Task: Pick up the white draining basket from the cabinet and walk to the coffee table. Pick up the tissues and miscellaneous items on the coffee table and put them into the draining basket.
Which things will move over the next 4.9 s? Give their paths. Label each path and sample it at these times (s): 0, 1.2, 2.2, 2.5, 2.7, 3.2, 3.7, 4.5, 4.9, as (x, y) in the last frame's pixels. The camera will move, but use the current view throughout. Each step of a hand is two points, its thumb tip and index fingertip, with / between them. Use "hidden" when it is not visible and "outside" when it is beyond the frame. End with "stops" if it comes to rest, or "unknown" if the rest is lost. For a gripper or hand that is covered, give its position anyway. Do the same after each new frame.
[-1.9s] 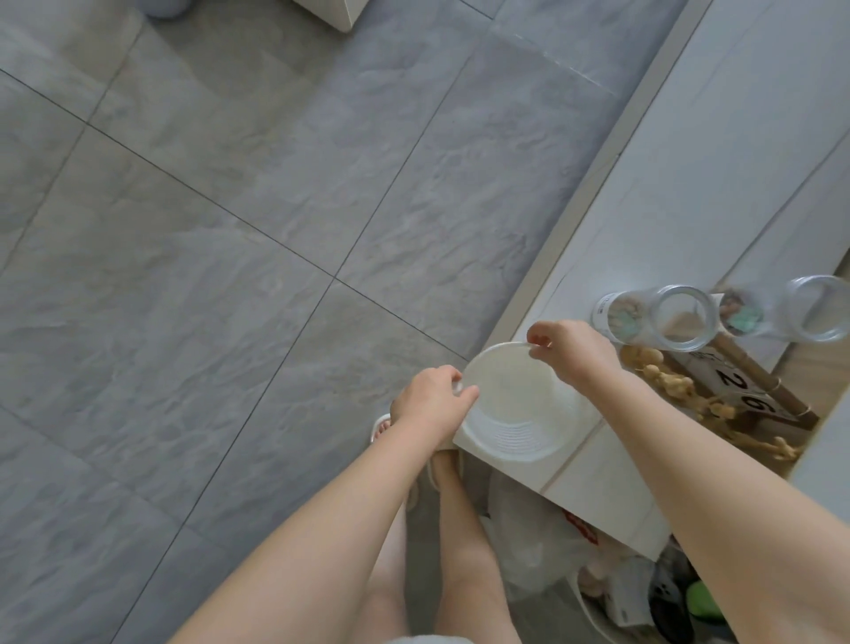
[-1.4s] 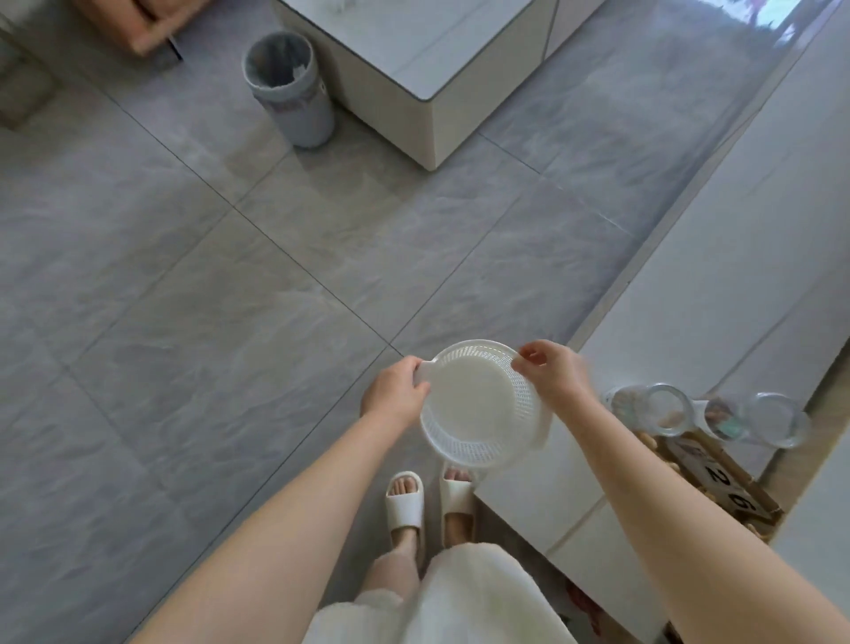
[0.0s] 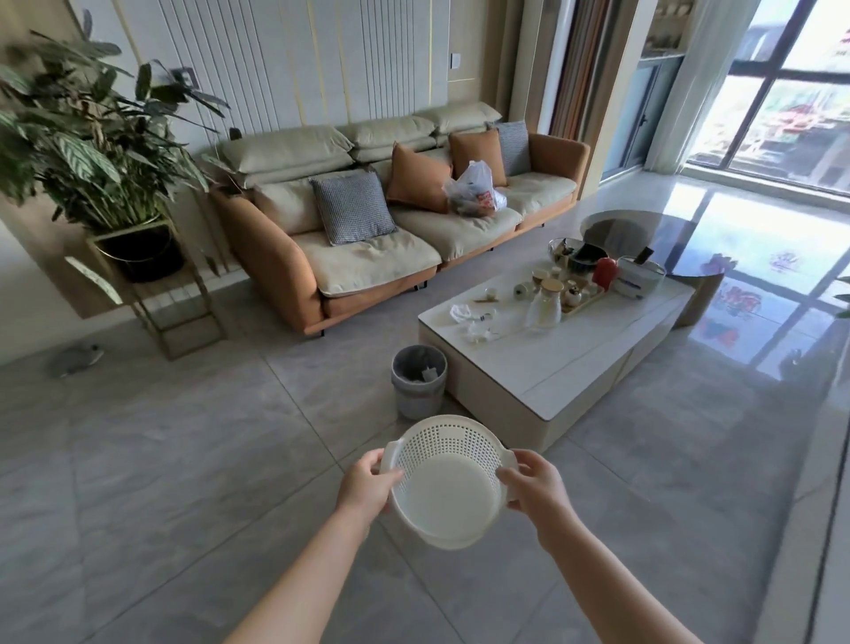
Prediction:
white draining basket: (449, 481) (414, 297) (423, 264) (425, 257) (435, 261) (448, 275) (441, 286) (426, 288) (435, 285)
large crumpled white tissue: (461, 313) (461, 313) (461, 313) (461, 313) (461, 313) (461, 313) (461, 313) (459, 312) (446, 282)
left hand: (402, 469)/(397, 454) (387, 285)/(389, 278) (403, 255)/(406, 256) (408, 251)/(412, 250) (417, 259)/(420, 260) (433, 271)/(432, 271) (424, 284)/(432, 280) (413, 282)/(422, 278) (423, 280)/(431, 278)
right hand: (498, 472)/(496, 455) (445, 296)/(454, 293) (445, 264)/(446, 264) (444, 259)/(447, 260) (451, 262)/(455, 263) (462, 279)/(470, 279) (456, 292)/(461, 294) (459, 311)/(459, 313) (443, 283)/(445, 282)

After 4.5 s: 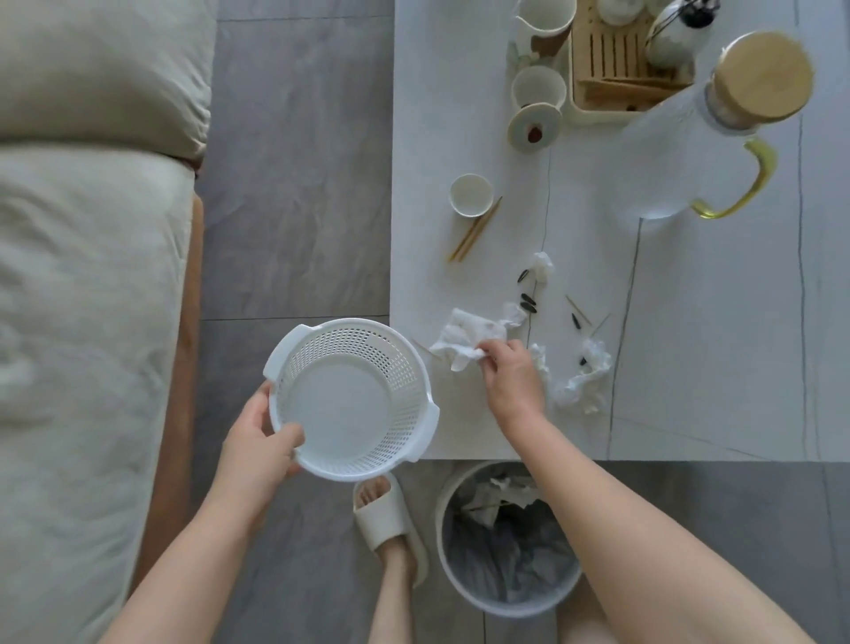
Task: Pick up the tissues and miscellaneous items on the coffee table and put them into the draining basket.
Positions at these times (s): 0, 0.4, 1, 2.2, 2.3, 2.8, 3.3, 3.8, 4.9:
white draining basket: (351, 398) (401, 406) (432, 404) (496, 397) (498, 394) (458, 380) (431, 353) (441, 346) (341, 360)
large crumpled white tissue: (465, 337) (421, 365) (435, 383) (495, 378) (496, 376) (460, 365) (436, 341) (447, 332) (352, 349)
crumpled white tissue wad: (584, 376) (584, 376) (584, 376) (595, 352) (595, 332) (449, 357) (426, 332) (438, 322) (341, 343)
small white tissue scrap: (513, 315) (513, 315) (513, 315) (513, 315) (513, 315) (513, 315) (500, 328) hidden (332, 393)
small white tissue scrap: (541, 267) (541, 267) (541, 267) (541, 267) (541, 267) (541, 267) (541, 267) (541, 263) (369, 401)
left hand: (296, 434)/(293, 374) (355, 444)/(343, 376) (384, 442)/(379, 380) (449, 432)/(436, 367) (449, 431)/(438, 364) (412, 417)/(397, 355) (382, 385)/(372, 326) (393, 380)/(382, 324) (278, 395)/(284, 332)
right hand: (485, 353)/(477, 347) (450, 408)/(439, 385) (530, 372)/(540, 353) (594, 357)/(599, 357) (591, 338)/(596, 338) (532, 332)/(523, 327) (509, 326)/(505, 329) (535, 275)/(532, 276) (573, 354)/(594, 324)

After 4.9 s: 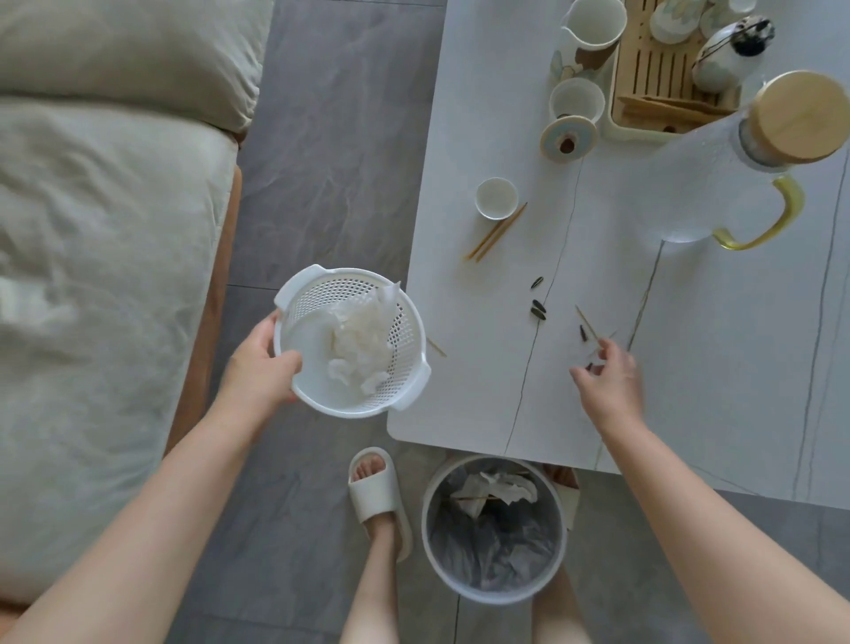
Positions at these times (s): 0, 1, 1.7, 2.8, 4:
white draining basket: (352, 341) (323, 322) (350, 327) (352, 310) (352, 292)
large crumpled white tissue: (364, 332) (323, 313) (352, 320) (359, 302) (359, 280)
crumpled white tissue wad: (355, 325) (314, 309) (343, 316) (349, 300) (349, 278)
small white tissue scrap: (340, 370) (299, 347) hidden (334, 326) (335, 306)
small white tissue scrap: (373, 382) (329, 359) (344, 358) (352, 341) (352, 320)
toothpick: (604, 343) (530, 284) (530, 284) (530, 284) hidden
dark sunflower seeds: (538, 309) (538, 309) (538, 309) (365, 313) (369, 297)
left hand: (292, 365)/(303, 308) (265, 327)/(271, 282) (306, 325)/(316, 286) (304, 309)/(313, 270) (304, 285)/(318, 248)
right hand: (575, 364)/(601, 339) (489, 346)/(504, 320) (398, 333)/(393, 315) (479, 304)/(481, 280) (478, 248)/(500, 247)

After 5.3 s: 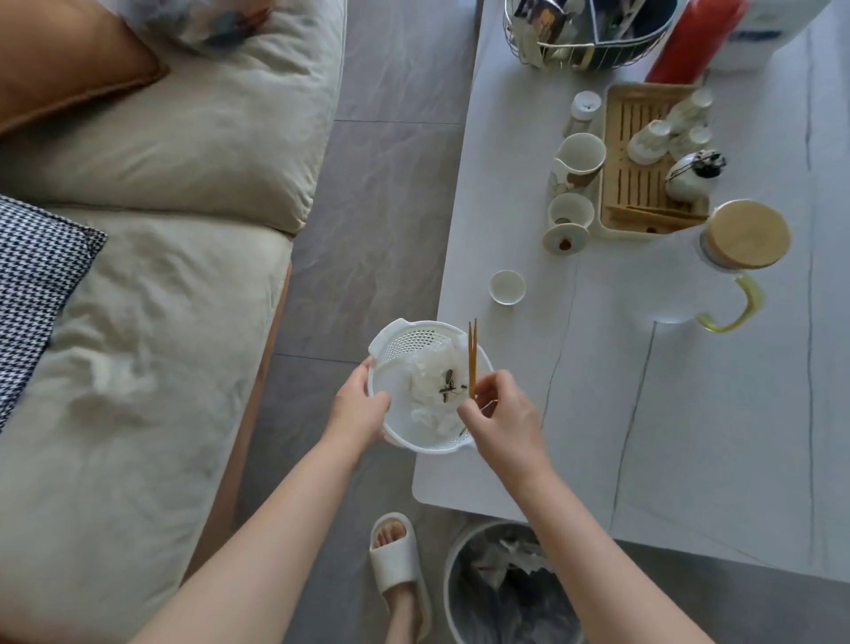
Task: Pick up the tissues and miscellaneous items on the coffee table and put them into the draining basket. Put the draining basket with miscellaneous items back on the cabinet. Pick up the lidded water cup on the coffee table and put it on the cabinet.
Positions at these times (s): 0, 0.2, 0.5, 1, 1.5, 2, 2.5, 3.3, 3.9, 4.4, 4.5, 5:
white draining basket: (429, 385) (478, 400) (539, 420) (782, 637) hidden hidden hidden hidden hidden outside outside outside
large crumpled white tissue: (437, 381) (473, 386) (537, 413) (737, 579) hidden hidden hidden hidden outside outside outside outside
pair of wooden sticks: (473, 359) (492, 368) (539, 399) (736, 566) hidden hidden hidden hidden outside outside outside outside
dark sunflower seeds: (449, 385) (486, 394) (561, 411) (805, 599) hidden hidden hidden hidden hidden outside outside outside
left hand: (380, 402)/(382, 357) (424, 425)/(423, 375) (474, 456)/(454, 390) (631, 639)/(535, 522) unknown
right hand: (463, 401)/(472, 397) (484, 405)/(493, 400) (608, 434)/(608, 404) outside unknown

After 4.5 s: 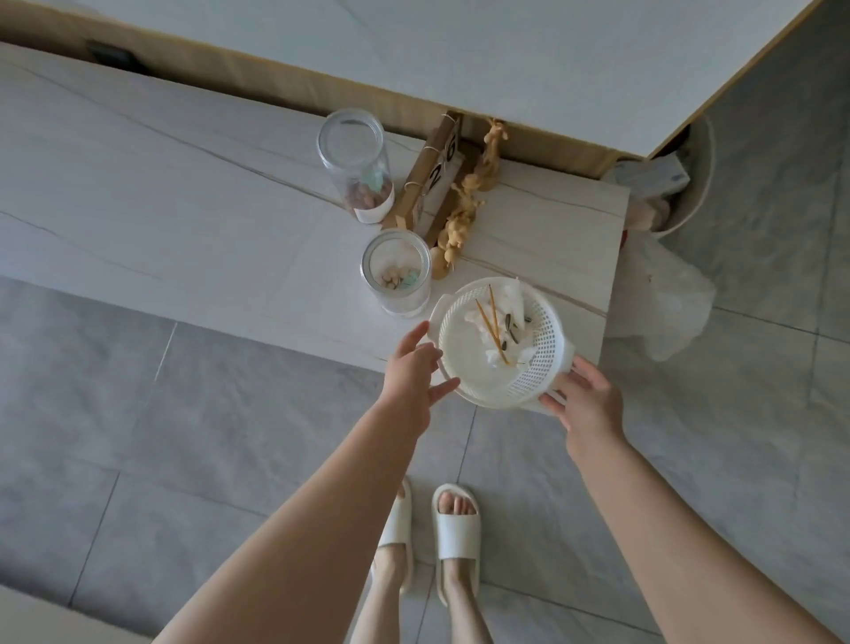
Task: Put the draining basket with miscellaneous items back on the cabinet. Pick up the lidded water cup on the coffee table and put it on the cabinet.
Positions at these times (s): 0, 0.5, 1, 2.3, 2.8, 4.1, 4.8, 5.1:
left hand: (438, 360)/(429, 326) (415, 486)/(410, 450) outside unknown
right hand: (551, 373)/(561, 352) (484, 481)/(478, 445) outside outside outside outside outside outside

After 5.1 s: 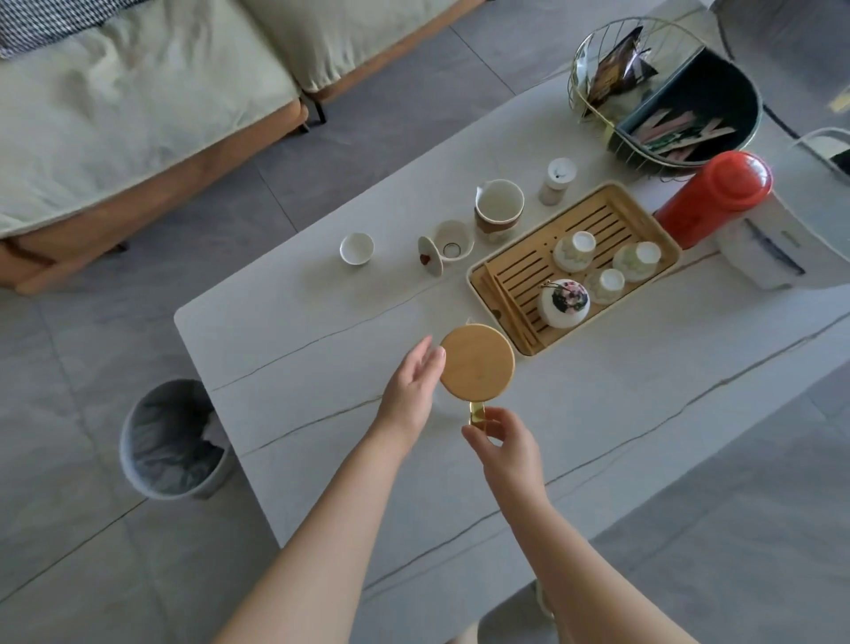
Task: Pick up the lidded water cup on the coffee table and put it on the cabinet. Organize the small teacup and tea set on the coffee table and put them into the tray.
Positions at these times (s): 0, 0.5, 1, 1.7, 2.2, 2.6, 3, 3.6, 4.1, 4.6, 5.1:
clear pitcher with wooden lid and yellow handle: (475, 367) (490, 383) (658, 469) outside outside outside outside outside outside outside outside
left hand: (440, 346)/(431, 331) (484, 366)/(474, 344) (697, 468)/(681, 425) outside unknown
right hand: (466, 425)/(473, 417) (507, 432)/(511, 430) (673, 542)/(690, 554) outside outside outside outside outside outside outside outside

